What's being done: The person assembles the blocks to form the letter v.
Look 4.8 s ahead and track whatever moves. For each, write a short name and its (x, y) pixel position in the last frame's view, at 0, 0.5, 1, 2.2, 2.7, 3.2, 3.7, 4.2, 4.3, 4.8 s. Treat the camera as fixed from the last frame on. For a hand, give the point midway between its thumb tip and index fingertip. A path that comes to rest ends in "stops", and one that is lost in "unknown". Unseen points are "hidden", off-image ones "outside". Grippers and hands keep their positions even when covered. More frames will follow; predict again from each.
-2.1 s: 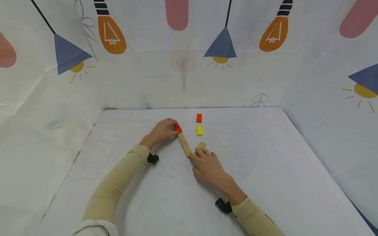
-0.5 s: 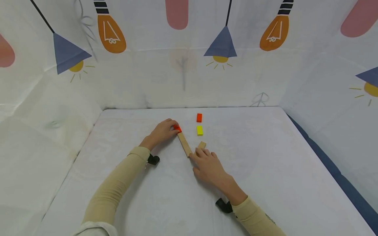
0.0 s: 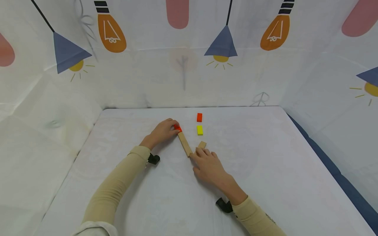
left hand: (179, 130) (179, 130) (180, 131) (179, 137) (181, 140) (184, 143) (187, 149) (191, 154) (193, 156) (197, 161)
right hand: (192, 164) (192, 164) (192, 164) (192, 163) (193, 162) (195, 159) (199, 148) (201, 141) (201, 140) (201, 137)

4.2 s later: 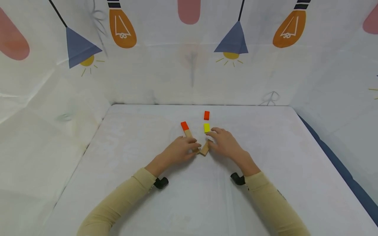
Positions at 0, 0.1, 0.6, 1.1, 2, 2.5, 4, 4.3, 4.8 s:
left hand: (198, 152) (200, 154) (204, 159) stops
right hand: (208, 139) (209, 138) (208, 135) (209, 133) (210, 132) (209, 131) (210, 131) (211, 131) (212, 134)

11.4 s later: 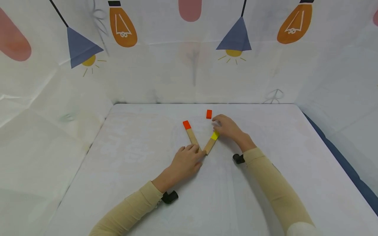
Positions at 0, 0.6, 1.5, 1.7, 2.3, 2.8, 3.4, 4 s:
right hand: (214, 125) (215, 119) (213, 114) (211, 114) (209, 116) (210, 118) (212, 118) (215, 120)

